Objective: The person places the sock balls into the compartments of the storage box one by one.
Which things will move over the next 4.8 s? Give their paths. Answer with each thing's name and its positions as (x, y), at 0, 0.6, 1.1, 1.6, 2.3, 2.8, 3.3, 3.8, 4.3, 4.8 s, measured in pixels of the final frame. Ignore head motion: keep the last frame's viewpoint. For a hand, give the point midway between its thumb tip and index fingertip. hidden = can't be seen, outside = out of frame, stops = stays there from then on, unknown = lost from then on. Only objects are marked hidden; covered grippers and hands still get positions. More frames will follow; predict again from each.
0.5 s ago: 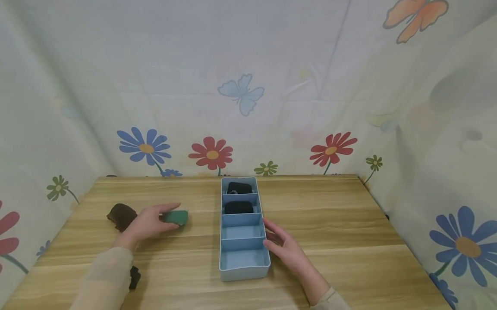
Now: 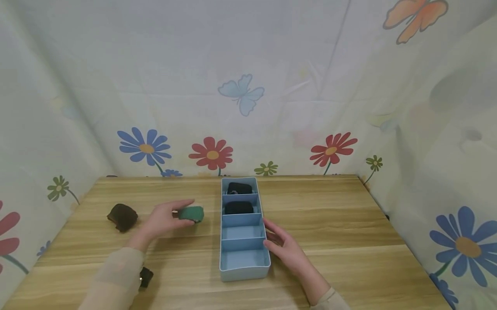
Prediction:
green and beige sock ball: (191, 214) (207, 212) (220, 213) (233, 216) (243, 221) (245, 223) (243, 231) stops
left hand: (191, 210) (207, 208) (219, 209) (232, 214) (243, 217) (244, 219) (244, 217) (236, 216) (220, 213) (203, 207)

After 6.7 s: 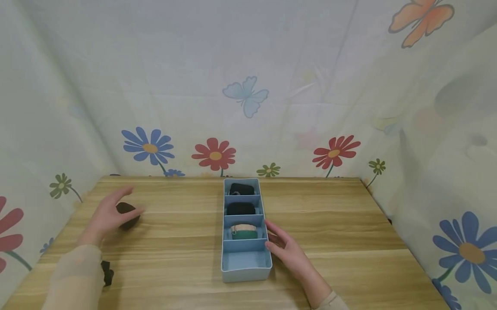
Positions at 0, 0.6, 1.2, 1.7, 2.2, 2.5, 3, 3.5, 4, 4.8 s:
dark brown sock ball: (127, 216) (126, 214) (127, 216) (128, 218) (129, 219) (132, 220) (139, 219) (149, 217) (160, 217) (188, 218)
left hand: (136, 197) (130, 206) (134, 210) (132, 215) (132, 215) (135, 215) (141, 216) (150, 213) (160, 213) (186, 213)

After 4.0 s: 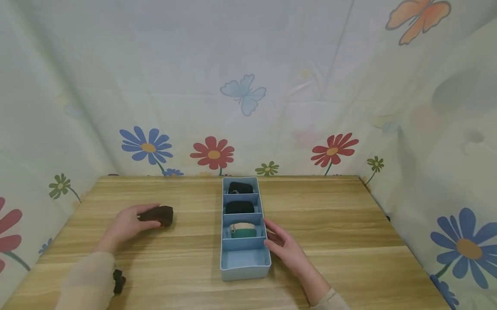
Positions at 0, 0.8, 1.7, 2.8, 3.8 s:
dark brown sock ball: (157, 216) (184, 216) (207, 221) (243, 243) (247, 251)
left hand: (159, 212) (185, 212) (206, 216) (241, 238) (247, 246)

